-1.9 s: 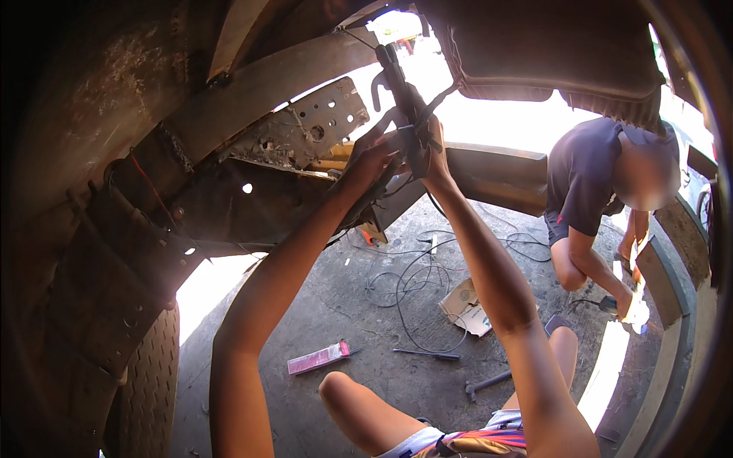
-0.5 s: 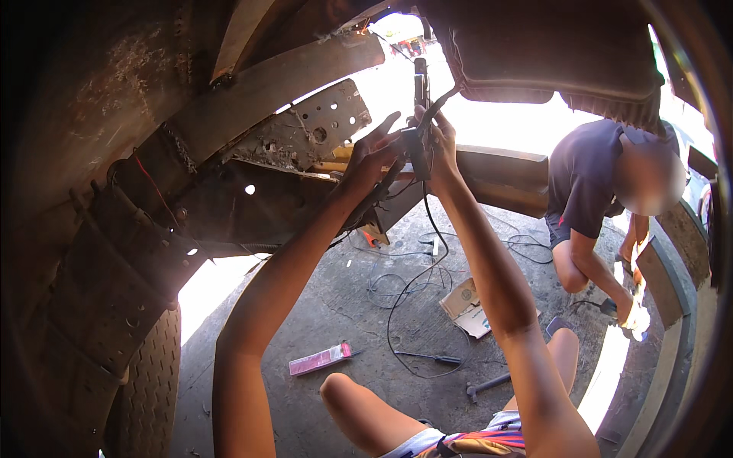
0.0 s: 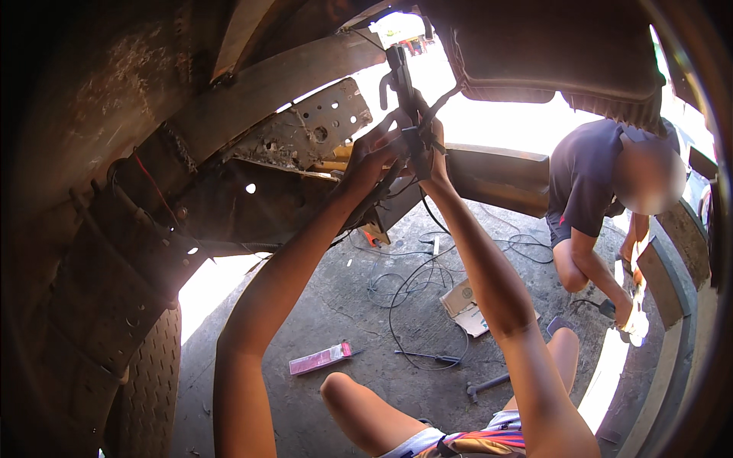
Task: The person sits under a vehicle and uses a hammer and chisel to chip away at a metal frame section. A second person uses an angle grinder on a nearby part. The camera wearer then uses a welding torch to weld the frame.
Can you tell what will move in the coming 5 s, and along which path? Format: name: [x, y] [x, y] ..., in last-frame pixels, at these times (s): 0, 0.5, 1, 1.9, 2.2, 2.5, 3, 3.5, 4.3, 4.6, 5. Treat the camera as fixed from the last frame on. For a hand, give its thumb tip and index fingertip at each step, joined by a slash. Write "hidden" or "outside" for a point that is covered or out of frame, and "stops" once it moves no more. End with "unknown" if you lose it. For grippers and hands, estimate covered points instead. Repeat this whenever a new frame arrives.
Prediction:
welding electrode holder: [407, 101] [402, 100] [403, 101] [403, 104] [401, 100] [408, 103] [407, 105] [391, 100] stops
left hand: [402, 138]/[401, 112] [402, 139]/[398, 113] [401, 140]/[397, 112] [401, 144]/[399, 118] [399, 142]/[395, 113] [400, 141]/[396, 110] [402, 139]/[398, 119] [400, 146]/[390, 118] [401, 143]/[381, 114] stops
right hand: [398, 122]/[399, 102] [393, 124]/[396, 106] [393, 122]/[402, 100] [399, 123]/[398, 105] [394, 114]/[402, 95] [400, 107]/[398, 106] [399, 121]/[395, 111] [374, 132]/[399, 92] [373, 126]/[396, 93] [375, 121]/[395, 92] [380, 120]/[394, 90]

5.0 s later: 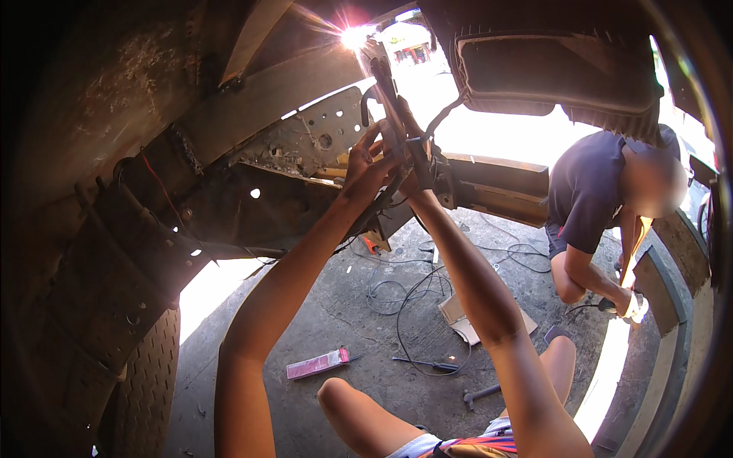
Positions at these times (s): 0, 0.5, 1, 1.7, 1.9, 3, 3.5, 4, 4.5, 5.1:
right hand: [385, 130]/[400, 100] [388, 129]/[403, 99] [387, 138]/[405, 107] [383, 135]/[403, 105] [381, 131]/[401, 100] [380, 132]/[397, 101] [377, 148]/[391, 112] [390, 136]/[400, 111] [387, 137]/[394, 113] [382, 133]/[404, 100]

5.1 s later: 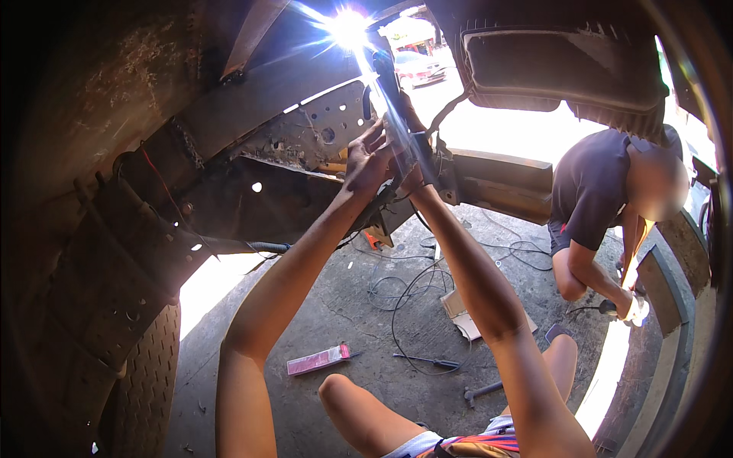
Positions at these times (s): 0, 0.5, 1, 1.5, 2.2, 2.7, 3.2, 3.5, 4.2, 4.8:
welding electrode holder: [395, 105] [394, 104] [394, 103] [395, 102] [394, 102] [393, 101] [390, 99] [389, 99] [388, 99] [460, 190]
left hand: [400, 139]/[393, 116] [401, 141]/[392, 116] [401, 137]/[390, 110] [403, 138]/[393, 114] [402, 136]/[388, 114] [401, 132]/[387, 111] [402, 131]/[389, 111] [401, 131]/[391, 111] [400, 129]/[387, 109] [412, 152]/[421, 176]
right hand: [386, 127]/[407, 94] [378, 131]/[399, 97] [385, 127]/[399, 97] [389, 129]/[397, 96] [389, 133]/[383, 112] [379, 133]/[385, 106] [363, 133]/[384, 99] [363, 127]/[383, 92] [365, 131]/[385, 95] [448, 214]/[462, 192]

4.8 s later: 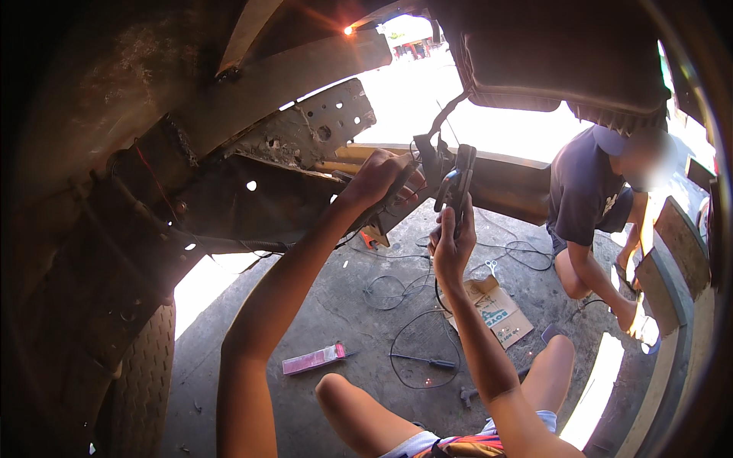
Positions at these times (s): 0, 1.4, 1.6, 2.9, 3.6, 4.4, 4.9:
welding electrode holder: [458, 190] [476, 377] stops
black-handled screwdriver used as chisel: [432, 362] [432, 362] [432, 362] [500, 275] [402, 65] [389, 43] [419, 49]
left hand: [410, 151]/[419, 175] [403, 136]/[407, 151] [408, 134]/[411, 149] [425, 150]/[428, 169] [419, 147]/[422, 160] [420, 141]/[420, 149] [416, 140]/[416, 146]
right hand: [445, 214]/[459, 192] [462, 390]/[466, 405] [442, 380]/[451, 378] [528, 273]/[540, 255] [427, 69]/[445, 49] [393, 45]/[416, 42] [403, 54]/[433, 52]

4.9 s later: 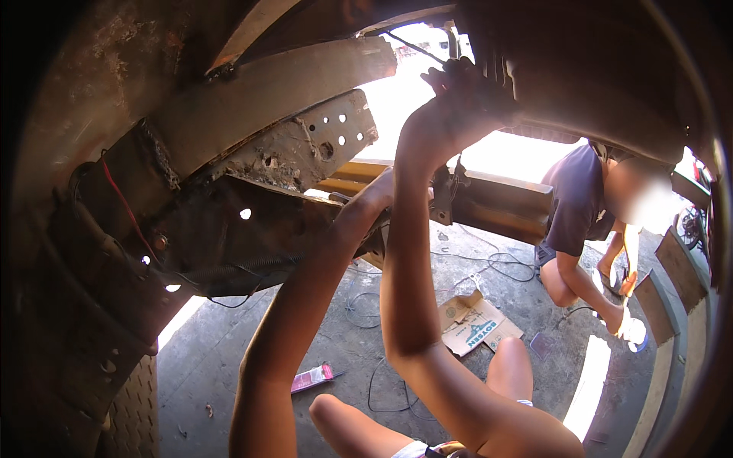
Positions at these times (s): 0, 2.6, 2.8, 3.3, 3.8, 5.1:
black-handled screwdriver used as chisel: [447, 65] hidden hidden hidden [385, 151] [364, 121]
ball-peen hammer: hidden [496, 391] [496, 390] [468, 407] [452, 416] [437, 334]
left hand: [425, 162]/[422, 167] [377, 116]/[359, 109] [361, 126]/[360, 110] [363, 126]/[359, 115] [409, 143]/[405, 130] [379, 108]/[375, 96]
right hand: [428, 69]/[463, 71] [465, 402]/[465, 399] [464, 397]/[464, 394] [476, 404]/[479, 400] [458, 422]/[457, 414] [442, 364]/[447, 342]

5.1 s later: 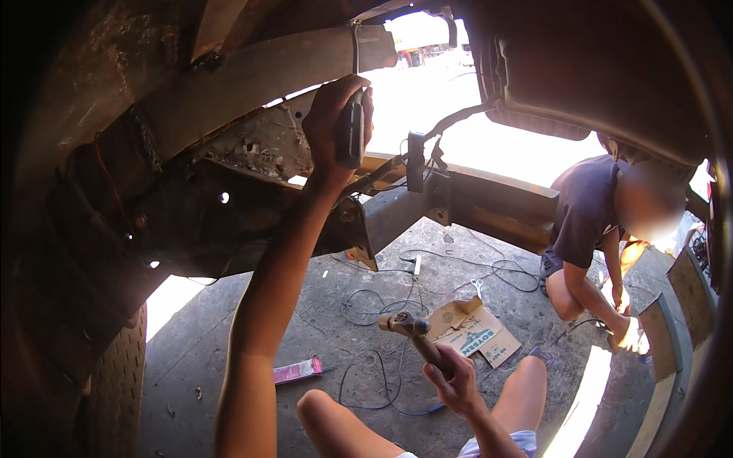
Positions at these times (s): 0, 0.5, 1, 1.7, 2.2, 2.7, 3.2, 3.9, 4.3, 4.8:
black-handled screwdriver used as chisel: [353, 105] [340, 99] [338, 87] [329, 84] [330, 87] [333, 85] [332, 86] [335, 83] [342, 78] [343, 85]
ball-peen hammer: [417, 337] [417, 279] [389, 269] [366, 246] [360, 234] [348, 195] [344, 195] [356, 236] [351, 191] [370, 235]
left hand: [368, 91]/[363, 79] [345, 98]/[349, 80] [356, 76]/[339, 65] [348, 76]/[330, 73] [353, 74]/[335, 72] [351, 72]/[333, 68] [350, 73]/[333, 70] [356, 73]/[340, 72] [359, 72]/[344, 66] [360, 79]/[346, 75]
right hand: [423, 368]/[432, 346] [411, 319]/[424, 293] [392, 302]/[405, 273] [372, 290]/[387, 271] [374, 270]/[391, 249] [375, 226]/[394, 207] [372, 226]/[388, 207] [379, 257]/[397, 239] [376, 225]/[396, 205] [391, 249]/[410, 233]

